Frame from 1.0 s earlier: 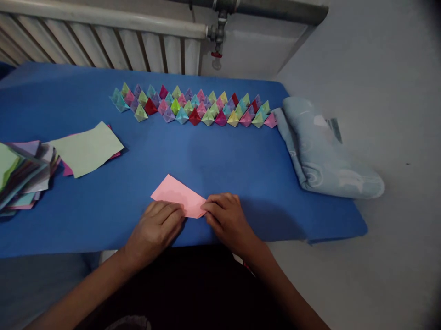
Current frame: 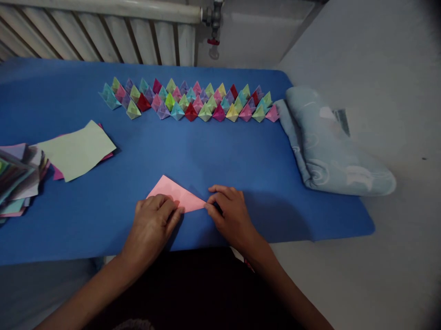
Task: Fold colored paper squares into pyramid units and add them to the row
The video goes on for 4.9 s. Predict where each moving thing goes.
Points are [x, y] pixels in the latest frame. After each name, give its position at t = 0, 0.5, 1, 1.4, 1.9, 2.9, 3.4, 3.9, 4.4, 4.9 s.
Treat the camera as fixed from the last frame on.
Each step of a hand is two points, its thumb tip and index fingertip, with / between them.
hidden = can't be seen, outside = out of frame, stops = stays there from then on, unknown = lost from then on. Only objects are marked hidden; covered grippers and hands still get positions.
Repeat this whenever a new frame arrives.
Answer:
pink paper sheet: [176, 194] [175, 195] [175, 195] [174, 196] [171, 198] [174, 216] [183, 214] [187, 210] [189, 208] [186, 203]
left hand: [182, 207]/[177, 212] [181, 207]/[176, 211] [179, 209]/[170, 212] [172, 220]/[189, 212] [152, 229]/[171, 215] [161, 209]/[158, 209] [167, 209]/[176, 205] [176, 222]/[185, 214] [179, 221]/[185, 217] [181, 220]/[187, 217]
right hand: [208, 202]/[208, 207] [208, 201]/[208, 208] [209, 202]/[207, 206] [209, 201]/[206, 204] [210, 201]/[208, 207] [190, 215]/[193, 184] [184, 197]/[176, 183] [207, 222]/[194, 208] [212, 213]/[203, 215] [213, 214]/[205, 212]

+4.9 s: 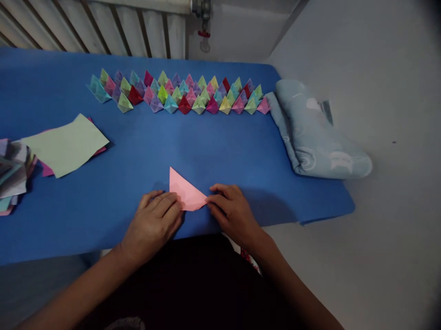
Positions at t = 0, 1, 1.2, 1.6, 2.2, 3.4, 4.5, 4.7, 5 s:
pink paper sheet: [185, 192] [185, 190] [184, 189] [184, 190] [177, 190] [181, 124] [184, 144] [183, 145] [179, 148]
left hand: [181, 209]/[186, 206] [180, 200]/[175, 202] [178, 199]/[173, 201] [171, 211]/[188, 202] [161, 200]/[163, 186] [172, 123]/[172, 138] [173, 132]/[180, 130] [176, 136]/[177, 126] [175, 135]/[178, 132]
right hand: [211, 202]/[203, 201] [211, 195]/[210, 203] [211, 196]/[211, 203] [210, 197]/[200, 191] [194, 195]/[196, 200] [190, 109]/[186, 107] [188, 139]/[179, 136] [186, 142]/[177, 138] [179, 146]/[175, 143]

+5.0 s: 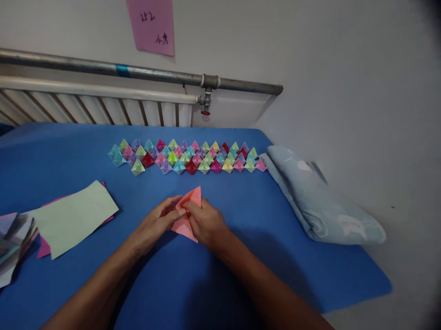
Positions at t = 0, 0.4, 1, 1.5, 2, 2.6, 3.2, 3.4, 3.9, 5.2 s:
pink paper sheet: [187, 216] [184, 215] [180, 210] [183, 213] [188, 213] [188, 220] [190, 222] [187, 221] [186, 229] [185, 228]
left hand: [186, 208]/[186, 198] [182, 205]/[182, 207] [177, 206]/[178, 195] [175, 213]/[182, 199] [181, 213]/[182, 194] [188, 213]/[185, 208] [187, 210]/[179, 220] [182, 211]/[175, 219] [180, 225]/[187, 229] [175, 231]/[179, 233]
right hand: [187, 214]/[183, 209] [188, 216]/[179, 211] [202, 206]/[198, 208] [190, 206]/[192, 194] [197, 208]/[195, 196] [190, 209]/[192, 212] [193, 204]/[194, 211] [193, 211]/[191, 202] [193, 220]/[186, 211] [197, 232]/[192, 231]

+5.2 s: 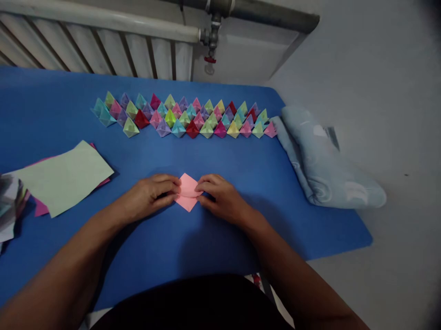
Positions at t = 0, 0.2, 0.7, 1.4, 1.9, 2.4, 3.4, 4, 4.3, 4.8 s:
left hand: [177, 194]/[181, 196] [177, 193]/[179, 193] [176, 187]/[174, 193] [174, 186]/[170, 191] [174, 198]/[191, 191] [163, 202]/[175, 196] [178, 198]/[181, 192] [173, 199]/[177, 194] [173, 196]/[177, 194] [174, 193]/[175, 193]
right hand: [199, 196]/[195, 195] [201, 190]/[197, 194] [200, 184]/[200, 190] [200, 183]/[203, 188] [200, 184]/[206, 185] [204, 185]/[200, 182] [190, 202]/[187, 190] [189, 194]/[185, 194] [189, 192]/[185, 194] [188, 190]/[186, 192]

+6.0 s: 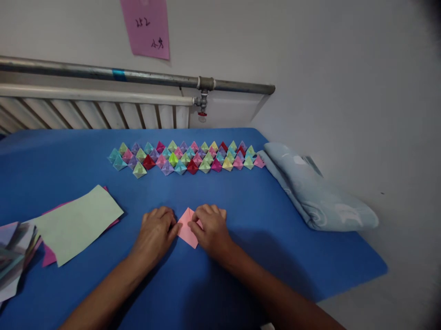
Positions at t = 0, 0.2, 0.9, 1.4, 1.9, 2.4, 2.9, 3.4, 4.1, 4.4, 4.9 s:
pink paper sheet: [188, 226] [187, 227] [187, 227] [187, 228] [191, 228] [193, 235] [187, 198] [208, 207] [200, 216] [190, 230] [191, 240]
left hand: [180, 221]/[174, 228] [179, 221]/[173, 226] [163, 244]/[179, 227] [175, 225]/[181, 221] [183, 217]/[191, 212] [188, 222]/[192, 219] [187, 210]/[171, 214] [213, 222]/[199, 222] [199, 221]/[192, 222] [184, 227]/[187, 228] [182, 249]/[187, 240]
right hand: [191, 220]/[192, 223] [189, 221]/[184, 218] [188, 222]/[185, 213] [191, 217]/[188, 214] [212, 199]/[204, 197] [212, 201]/[204, 198] [217, 188]/[206, 194] [207, 212]/[205, 214] [200, 218]/[202, 225] [195, 226]/[192, 226] [200, 249]/[194, 239]

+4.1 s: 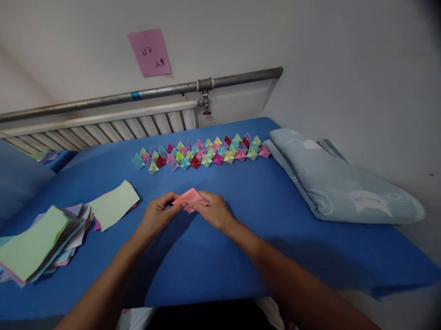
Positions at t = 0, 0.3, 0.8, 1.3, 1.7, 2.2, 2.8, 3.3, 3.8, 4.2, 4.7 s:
pink paper sheet: [190, 200] [185, 212] [186, 221] [187, 217] [188, 214] stops
left hand: [186, 203]/[183, 204] [178, 209]/[182, 211] [178, 227]/[183, 221] [177, 223]/[181, 219] [178, 215]/[179, 218] [180, 212]/[179, 217] [181, 212]/[178, 216] [184, 211]/[181, 216] stops
right hand: [191, 202]/[193, 208] [189, 209]/[187, 209] [193, 228]/[189, 221] [198, 224]/[195, 223] [198, 219]/[198, 222] [197, 218]/[199, 224] [198, 218]/[201, 226] [198, 219]/[200, 225] [198, 219]/[201, 225] [198, 218]/[201, 225] [200, 217]/[204, 219]

